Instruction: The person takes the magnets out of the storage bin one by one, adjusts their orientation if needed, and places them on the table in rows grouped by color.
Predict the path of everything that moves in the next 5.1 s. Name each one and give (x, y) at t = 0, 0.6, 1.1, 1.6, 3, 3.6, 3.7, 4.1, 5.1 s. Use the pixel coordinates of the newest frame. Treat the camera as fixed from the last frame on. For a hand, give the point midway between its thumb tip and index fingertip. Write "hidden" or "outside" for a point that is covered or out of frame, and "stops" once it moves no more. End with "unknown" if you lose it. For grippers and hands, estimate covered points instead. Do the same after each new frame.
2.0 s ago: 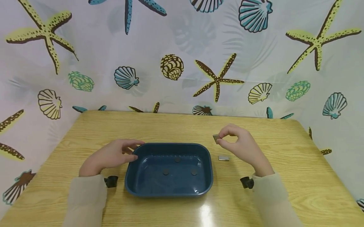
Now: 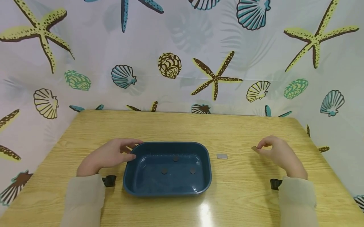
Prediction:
silver rectangular magnet: (255, 149) (248, 157) stops
right hand: (239, 146) (233, 154) (230, 154) (231, 155) (233, 146) (231, 143) (230, 143) (227, 142) (215, 142)

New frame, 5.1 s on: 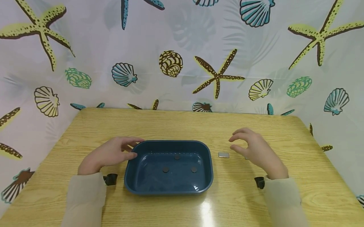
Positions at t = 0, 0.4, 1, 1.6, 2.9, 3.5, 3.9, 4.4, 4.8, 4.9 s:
dark round magnet: (194, 169) (194, 169) (194, 169) hidden (193, 171) (190, 168) (193, 164) (197, 158) (204, 152) (206, 151)
right hand: (216, 141) (207, 144) (191, 154) (183, 162) (182, 168) (179, 164) (182, 159) (185, 154) (192, 149) (193, 148)

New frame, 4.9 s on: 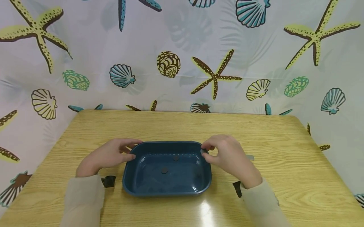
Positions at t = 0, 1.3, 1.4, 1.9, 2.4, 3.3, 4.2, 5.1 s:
dark round magnet: (204, 151) (225, 147) (226, 148) (225, 157) (223, 168) (223, 172) stops
right hand: (191, 148) (212, 145) (212, 147) (210, 155) (209, 163) (212, 159) (207, 153) (194, 154)

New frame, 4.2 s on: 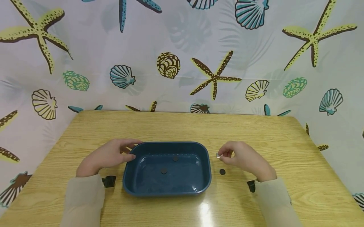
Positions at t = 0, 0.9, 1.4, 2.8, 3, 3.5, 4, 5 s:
dark round magnet: (175, 158) (175, 158) (175, 158) (175, 158) (175, 158) (175, 158) (175, 159) (179, 164)
right hand: (207, 154) (194, 154) (187, 155) (169, 162) (169, 161) (168, 160) (166, 161) (169, 163)

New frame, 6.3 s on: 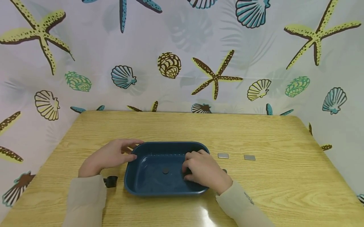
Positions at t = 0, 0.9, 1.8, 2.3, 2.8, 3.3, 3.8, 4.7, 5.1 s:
dark round magnet: (185, 172) (186, 166) (202, 154) (213, 150) (226, 148) (237, 151) (238, 163) (239, 171) (240, 173)
right hand: (175, 170) (177, 161) (191, 152) (201, 148) (212, 145) (222, 149) (224, 159) (224, 165) (225, 167)

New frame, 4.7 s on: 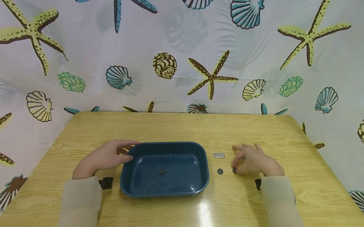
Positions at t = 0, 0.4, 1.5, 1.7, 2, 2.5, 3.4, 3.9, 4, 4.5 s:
right hand: (221, 165) (222, 166) (218, 153) (215, 153) (207, 150) (194, 146) (168, 157) (163, 161) (164, 162) (161, 161)

